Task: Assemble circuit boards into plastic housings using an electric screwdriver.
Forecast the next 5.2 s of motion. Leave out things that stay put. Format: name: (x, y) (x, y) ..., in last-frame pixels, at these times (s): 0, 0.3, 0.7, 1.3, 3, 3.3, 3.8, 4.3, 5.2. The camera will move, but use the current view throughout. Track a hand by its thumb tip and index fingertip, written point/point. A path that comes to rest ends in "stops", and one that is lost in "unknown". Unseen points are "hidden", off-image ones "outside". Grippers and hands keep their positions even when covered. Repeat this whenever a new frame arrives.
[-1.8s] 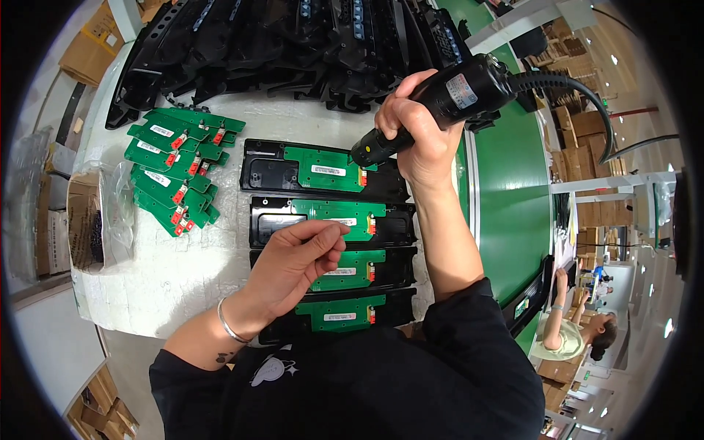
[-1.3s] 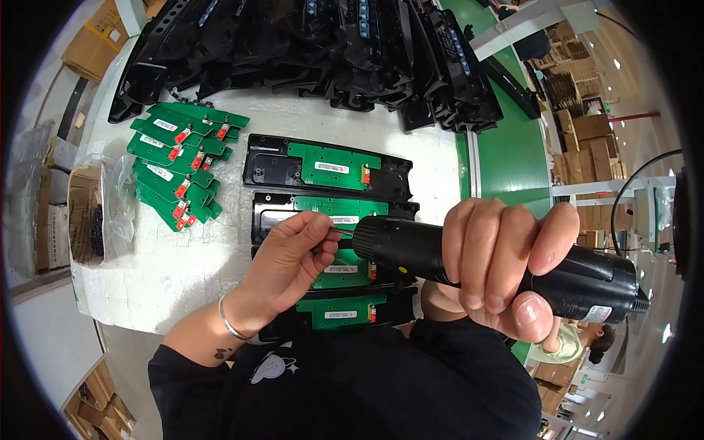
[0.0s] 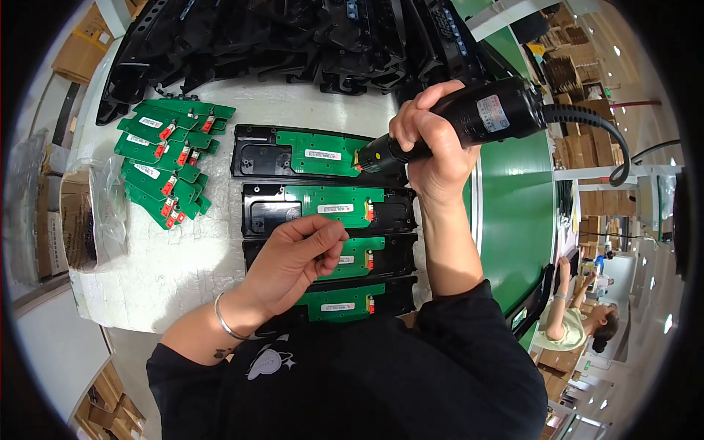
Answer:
black corded electric screwdriver: (456, 125) (463, 126) (540, 266) (489, 118) (527, 306) (526, 304) (476, 182) (467, 173) (557, 291)
handful of small black screws: hidden hidden hidden (372, 264) (355, 279) (355, 282) (356, 286) hidden hidden
left hand: (331, 228)/(342, 237) (330, 225)/(339, 226) (341, 206)/(351, 213) (380, 237)/(401, 238) (358, 246)/(371, 254) (356, 244)/(371, 257) (359, 259)/(380, 260) (356, 254)/(363, 251) (329, 227)/(342, 229)
right hand: (421, 113)/(425, 100) (422, 114)/(427, 103) (571, 300)/(590, 256) (467, 98)/(470, 85) (541, 347)/(570, 312) (546, 334)/(568, 297) (444, 171)/(452, 142) (411, 173)/(425, 153) (516, 321)/(546, 288)

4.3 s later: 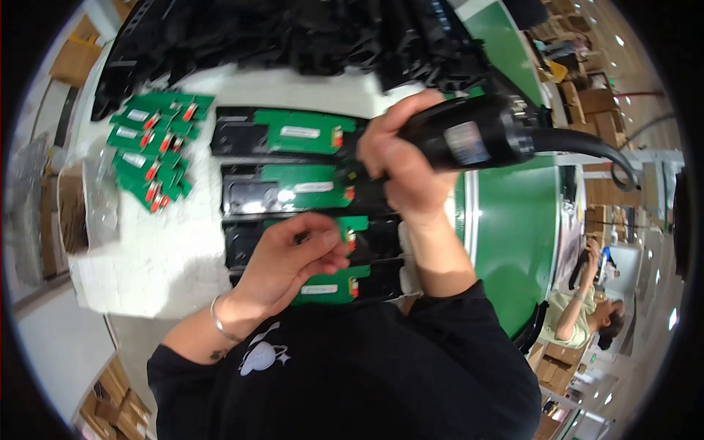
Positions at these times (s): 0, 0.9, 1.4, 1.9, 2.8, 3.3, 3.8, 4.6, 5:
black corded electric screwdriver: (435, 141) (542, 266) (513, 255) (486, 177) (465, 132) (428, 113) (471, 157) (481, 270) (448, 186)
handful of small black screws: hidden hidden hidden (305, 252) (294, 243) (289, 243) (309, 253) (343, 270) (332, 289)
left hand: (329, 234)/(338, 231) (302, 207)/(316, 209) (302, 205)/(321, 207) (302, 226)/(316, 230) (316, 245)/(326, 234) (312, 244)/(323, 234) (312, 221)/(324, 218) (331, 231)/(361, 236) (339, 261)/(356, 268)
right hand: (374, 144)/(386, 123) (491, 300)/(523, 259) (456, 272)/(479, 229) (437, 180)/(448, 152) (438, 124)/(438, 88) (390, 112)/(391, 89) (448, 164)/(457, 127) (482, 276)/(504, 229) (412, 177)/(423, 147)

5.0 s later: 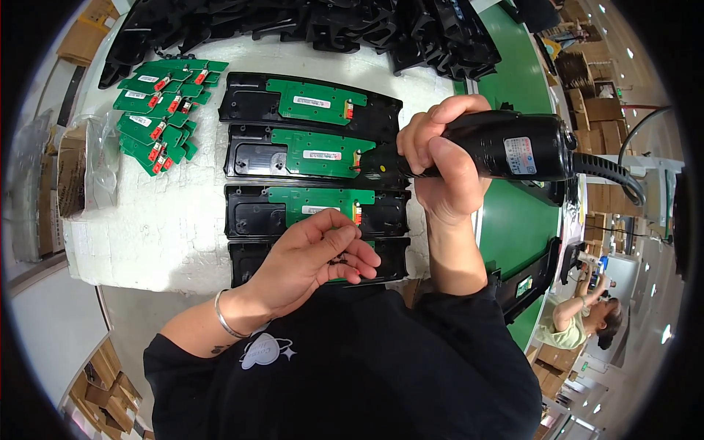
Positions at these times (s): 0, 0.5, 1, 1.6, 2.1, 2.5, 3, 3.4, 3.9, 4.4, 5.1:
black corded electric screwdriver: (468, 151) (455, 140) (524, 243) (491, 118) (474, 105) (529, 233) (456, 156) (441, 130) (484, 175) (551, 253) (541, 225)
handful of small black screws: (338, 260) (315, 226) (325, 234) (337, 242) (334, 242) (332, 242) (329, 241) hidden hidden hidden (297, 235)
left hand: (347, 229)/(364, 238) (342, 221)/(356, 212) (338, 199)/(355, 197) (342, 214)/(367, 217) (338, 209)/(350, 203) (327, 195)/(342, 195) (326, 203)/(360, 206) (324, 224)/(336, 235) (280, 189)/(290, 186) (267, 176)/(291, 173) (266, 189)/(316, 192)
right hand: (431, 138)/(443, 110) (406, 139)/(414, 118) (548, 295)/(577, 253) (465, 103)/(471, 84) (443, 97)/(447, 81) (560, 282)/(585, 233) (422, 153)/(425, 106) (384, 136)/(387, 103) (413, 184)/(431, 153) (502, 313)/(517, 244) (483, 248)/(511, 169)

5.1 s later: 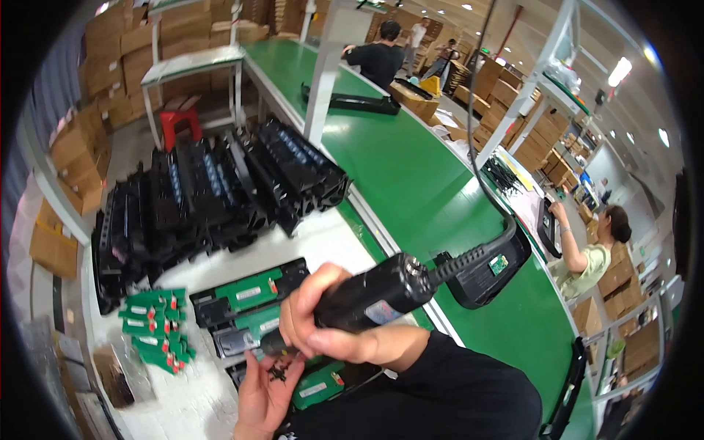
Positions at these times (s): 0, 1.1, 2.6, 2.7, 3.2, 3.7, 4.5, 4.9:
black corded electric screwdriver: (347, 306) (264, 288) (311, 261) (291, 259) (272, 267) (261, 273) (272, 260) (261, 254)
handful of small black screws: (278, 372) hidden (286, 369) (282, 373) hidden hidden (283, 358) (277, 359)
left hand: (246, 353)/(277, 343) (256, 362)/(264, 355) (274, 356)/(292, 344) (271, 357)/(288, 347) (272, 358)/(279, 353) (261, 347)/(268, 341) (265, 340)/(288, 332) (277, 350)/(288, 341)
right hand: (311, 338)/(302, 299) (246, 305)/(242, 289) (278, 278)/(272, 250) (272, 268)/(265, 243) (254, 277)/(246, 261) (246, 286)/(238, 268) (254, 268)/(247, 248) (243, 265)/(238, 251)

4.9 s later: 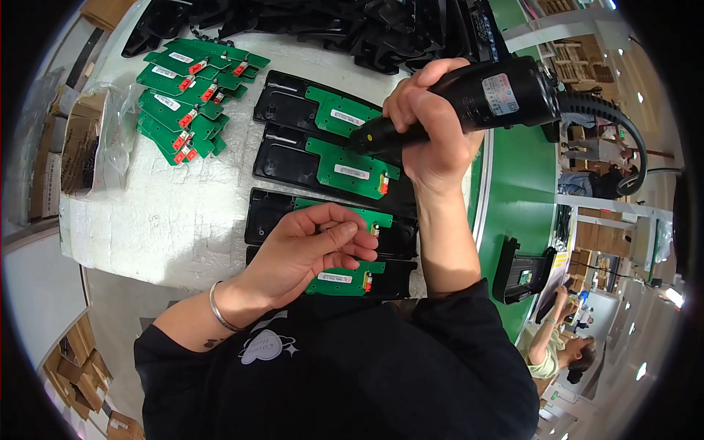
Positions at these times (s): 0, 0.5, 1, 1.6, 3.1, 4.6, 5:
black corded electric screwdriver: (456, 107) (499, 161) (503, 252) (418, 96) (487, 244) (540, 355) (475, 239)
handful of small black screws: (336, 234) (327, 230) (318, 226) hidden hidden hidden (334, 294)
left hand: (346, 224)/(364, 219) (322, 196)/(339, 190) (315, 190)/(344, 192) (317, 218)/(330, 224) (333, 275)/(353, 269) (312, 238)/(324, 239) (339, 265)/(369, 264)
right hand: (415, 95)/(425, 75) (503, 158)/(512, 113) (521, 304)/(565, 247) (373, 89)/(373, 61) (463, 235)/(474, 197) (495, 381)/(528, 355) (456, 232)/(469, 191)

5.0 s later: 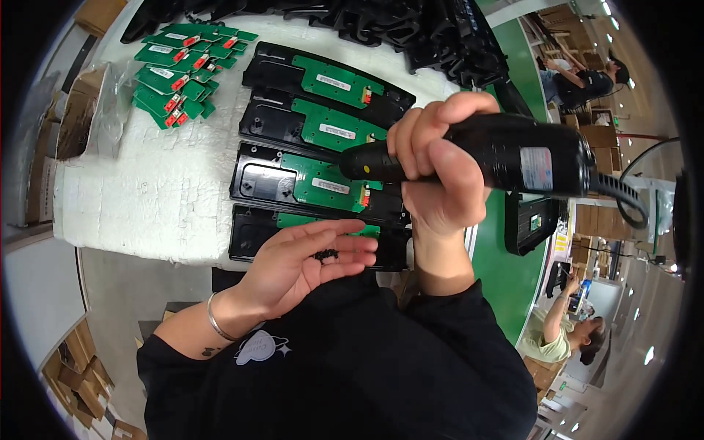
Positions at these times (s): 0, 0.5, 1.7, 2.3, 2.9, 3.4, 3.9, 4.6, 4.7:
black corded electric screwdriver: (468, 154) (441, 126) (565, 276) (404, 107) (299, 101) (578, 255) (562, 266) (533, 213) (530, 212)
left hand: (330, 220)/(362, 223) (331, 231)/(339, 235) (296, 193)/(308, 203) (318, 232)/(344, 241) (287, 223)/(293, 213) (274, 182)/(284, 178) (287, 184)/(300, 193) (326, 228)/(346, 229) (330, 231)/(345, 232)
right hand: (446, 148)/(452, 104) (395, 119)/(402, 88) (514, 322)/(553, 279) (356, 102)/(357, 64) (255, 133)/(294, 117) (520, 297)/(567, 239) (511, 303)/(554, 255) (478, 214)/(509, 173) (475, 213)/(506, 173)

